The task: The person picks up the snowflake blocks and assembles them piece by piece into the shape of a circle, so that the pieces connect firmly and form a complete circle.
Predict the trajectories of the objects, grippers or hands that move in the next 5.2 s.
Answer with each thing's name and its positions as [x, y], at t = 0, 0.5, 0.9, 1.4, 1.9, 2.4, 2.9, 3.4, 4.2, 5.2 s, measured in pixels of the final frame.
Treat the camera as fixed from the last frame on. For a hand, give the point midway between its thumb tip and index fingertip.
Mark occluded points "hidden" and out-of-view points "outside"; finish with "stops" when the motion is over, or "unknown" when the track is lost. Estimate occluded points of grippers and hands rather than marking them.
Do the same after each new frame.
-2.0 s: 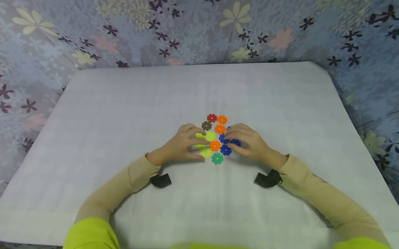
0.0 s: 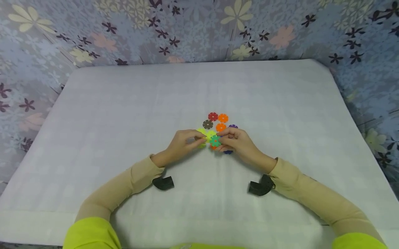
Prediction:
green snowflake block: [215, 140] [212, 141] [209, 135] [209, 135] [210, 135] [210, 138] [210, 140] [211, 142] [211, 136] [211, 140]
orange snowflake block: [214, 147] [214, 147] [216, 145] [220, 134] [220, 135] [220, 138] [221, 141] [217, 147] [223, 136] [221, 140]
right hand: [223, 139] [220, 138] [220, 147] [227, 135] [228, 136] [228, 140] [227, 142] [223, 149] [228, 138] [227, 142]

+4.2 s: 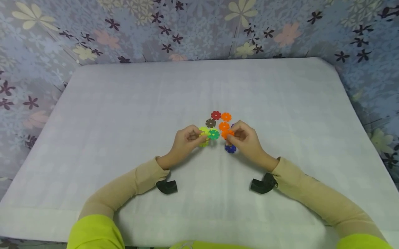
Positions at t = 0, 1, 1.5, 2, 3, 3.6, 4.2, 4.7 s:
yellow snowflake block: [206, 133] [207, 137] [206, 147] [201, 150] [201, 153] [190, 148] [193, 151] [193, 153]
green snowflake block: [214, 134] [215, 139] [213, 143] [207, 145] [207, 145] [194, 141] [196, 144] [197, 147]
orange snowflake block: [227, 134] [225, 138] [222, 137] [215, 139] [213, 139] [199, 133] [202, 136] [204, 138]
blue snowflake block: [231, 148] [231, 148] [231, 148] [231, 148] [224, 138] [206, 128] [209, 131] [211, 135]
yellow snowflake block: [204, 143] [204, 143] [204, 143] [204, 143] [204, 143] [204, 143] [211, 149] [216, 149]
right hand: [231, 136] [230, 141] [227, 137] [228, 140] [229, 142] [215, 142] [219, 152] [219, 149]

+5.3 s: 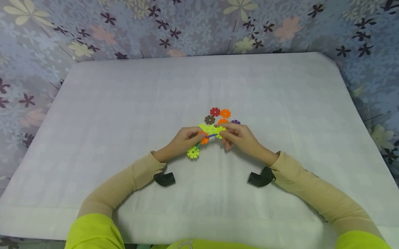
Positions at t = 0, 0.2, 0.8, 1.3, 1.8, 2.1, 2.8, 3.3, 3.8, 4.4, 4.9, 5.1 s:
yellow snowflake block: [193, 152] [193, 152] [195, 154] [203, 164] [203, 166] [202, 165] [204, 164] [205, 165] [203, 171] [204, 171] [203, 173] [200, 174]
green snowflake block: [198, 145] [198, 145] [198, 147] [204, 157] [201, 159] [201, 158] [203, 157] [203, 157] [201, 164] [202, 162] [201, 164] [200, 165]
orange snowflake block: [204, 139] [204, 139] [204, 140] [205, 148] [199, 150] [199, 149] [199, 147] [200, 148] [200, 154] stops
blue snowflake block: [212, 136] [212, 134] [213, 137] [211, 141] [204, 141] [203, 141] [202, 139] [203, 140] [203, 146] stops
yellow snowflake block: [220, 132] [220, 132] [221, 135] [216, 135] [209, 135] [208, 133] [206, 131] [208, 133] [209, 139] [209, 137] [209, 139] [209, 140]
orange snowflake block: [223, 122] [223, 122] [223, 122] [223, 122] [223, 122] [223, 122] [222, 126] [221, 131] [221, 137] [218, 133] [218, 136] [217, 138]
right hand: [223, 131] [222, 128] [221, 135] [227, 135] [219, 137] [219, 139] [227, 130] [226, 132] [224, 139] [225, 138] [224, 139] [222, 141]

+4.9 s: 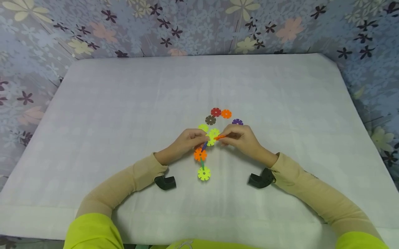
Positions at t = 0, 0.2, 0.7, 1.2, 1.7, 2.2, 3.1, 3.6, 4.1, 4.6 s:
yellow snowflake block: [204, 174] [201, 174] [206, 167] [205, 166] [199, 169] [196, 168] [196, 170] [205, 178] [214, 179] [213, 175]
green snowflake block: [202, 165] [201, 166] [203, 160] [203, 159] [199, 161] [196, 160] [196, 162] [204, 171] [209, 173] [207, 170]
orange snowflake block: [200, 155] [199, 156] [200, 151] [199, 150] [197, 151] [195, 150] [195, 152] [201, 160] [200, 167] [200, 163]
blue snowflake block: [204, 145] [204, 146] [203, 142] [202, 140] [201, 143] [200, 143] [200, 144] [204, 152] [200, 158] [199, 155]
yellow snowflake block: [210, 140] [210, 141] [207, 135] [206, 134] [206, 136] [206, 136] [207, 139] [209, 144] [198, 148] [197, 145]
orange snowflake block: [219, 137] [219, 139] [215, 131] [213, 130] [214, 134] [214, 134] [214, 138] [215, 141] [203, 141] [201, 137]
yellow snowflake block: [214, 133] [214, 133] [216, 136] [225, 129] [224, 135] [226, 134] [225, 136] [224, 138] [209, 135] [205, 130]
brown snowflake block: [211, 120] [211, 120] [211, 120] [211, 120] [211, 120] [211, 120] [211, 120] [211, 120] [211, 120] [214, 128]
left hand: [212, 142] [213, 142] [211, 136] [210, 135] [211, 137] [211, 138] [211, 140] [213, 142] [210, 138] [207, 134]
right hand: [225, 140] [224, 142] [222, 137] [232, 126] [230, 130] [231, 130] [229, 133] [228, 132] [216, 128] [219, 133]

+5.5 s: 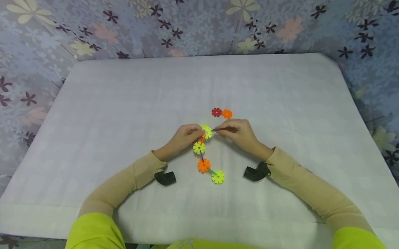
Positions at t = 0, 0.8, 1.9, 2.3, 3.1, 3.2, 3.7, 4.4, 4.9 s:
yellow snowflake block: [218, 177] [211, 183] [222, 165] [224, 167] [232, 167] [231, 168] [237, 158] [235, 163] [238, 169]
green snowflake block: [211, 172] [204, 177] [214, 163] [215, 165] [223, 168] [222, 168] [227, 161] [227, 166] [229, 171]
orange snowflake block: [204, 165] [197, 170] [205, 161] [205, 162] [214, 169] [213, 168] [218, 163] [218, 169] [219, 173]
blue snowflake block: [202, 157] [195, 160] [200, 154] [201, 156] [206, 164] [206, 163] [210, 161] [209, 167] [210, 169]
yellow snowflake block: [199, 147] [193, 151] [196, 145] [197, 147] [199, 159] [199, 158] [202, 157] [201, 163] [202, 165]
orange snowflake block: [203, 138] [197, 143] [198, 137] [199, 138] [199, 150] [198, 150] [200, 150] [198, 155] [199, 157]
yellow snowflake block: [207, 132] [204, 137] [203, 130] [204, 132] [199, 142] [198, 141] [197, 141] [196, 145] [197, 148]
brown snowflake block: [216, 129] [213, 135] [211, 127] [213, 128] [204, 135] hidden hidden hidden hidden
yellow snowflake block: [204, 127] [204, 127] [222, 124] [222, 126] [211, 128] [210, 127] [207, 125] [208, 131] [209, 132]
orange snowflake block: [227, 113] [227, 113] [227, 113] [227, 113] [227, 113] [227, 114] [228, 121] [218, 130] [219, 132]
right hand: [222, 132] [214, 136] [227, 124] [227, 127] [224, 121] [228, 120] [230, 123] [225, 133] [226, 137]

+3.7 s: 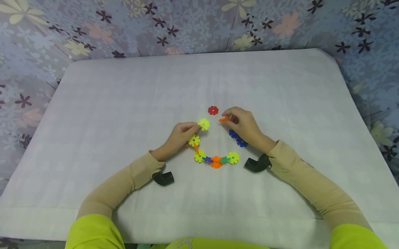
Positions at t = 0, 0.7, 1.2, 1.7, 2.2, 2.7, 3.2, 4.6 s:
yellow snowflake block: [233, 158] [232, 162] [234, 168] [239, 172] stops
green snowflake block: [224, 160] [224, 165] [226, 170] [231, 176] stops
orange snowflake block: [216, 162] [215, 168] [216, 172] [222, 179] stops
blue snowflake block: [208, 160] [206, 166] [208, 168] [213, 176] stops
yellow snowflake block: [199, 156] [198, 162] [200, 164] [204, 174] stops
orange snowflake block: [197, 149] [196, 154] [197, 156] [199, 167] stops
yellow snowflake block: [195, 140] [194, 144] [194, 147] [195, 159] stops
brown snowflake block: hidden hidden hidden [201, 144] [200, 142] [200, 144] [201, 143] [199, 136]
yellow snowflake block: [204, 124] [205, 130] [206, 132] [208, 134] [206, 132] [204, 133] [206, 131] [208, 131]
orange snowflake block: [224, 120] [215, 129] [216, 131] stops
left hand: [205, 131] [206, 136] stops
right hand: [227, 121] [222, 132] [223, 135] [219, 138] [220, 135] [219, 137] [215, 131] [216, 135]

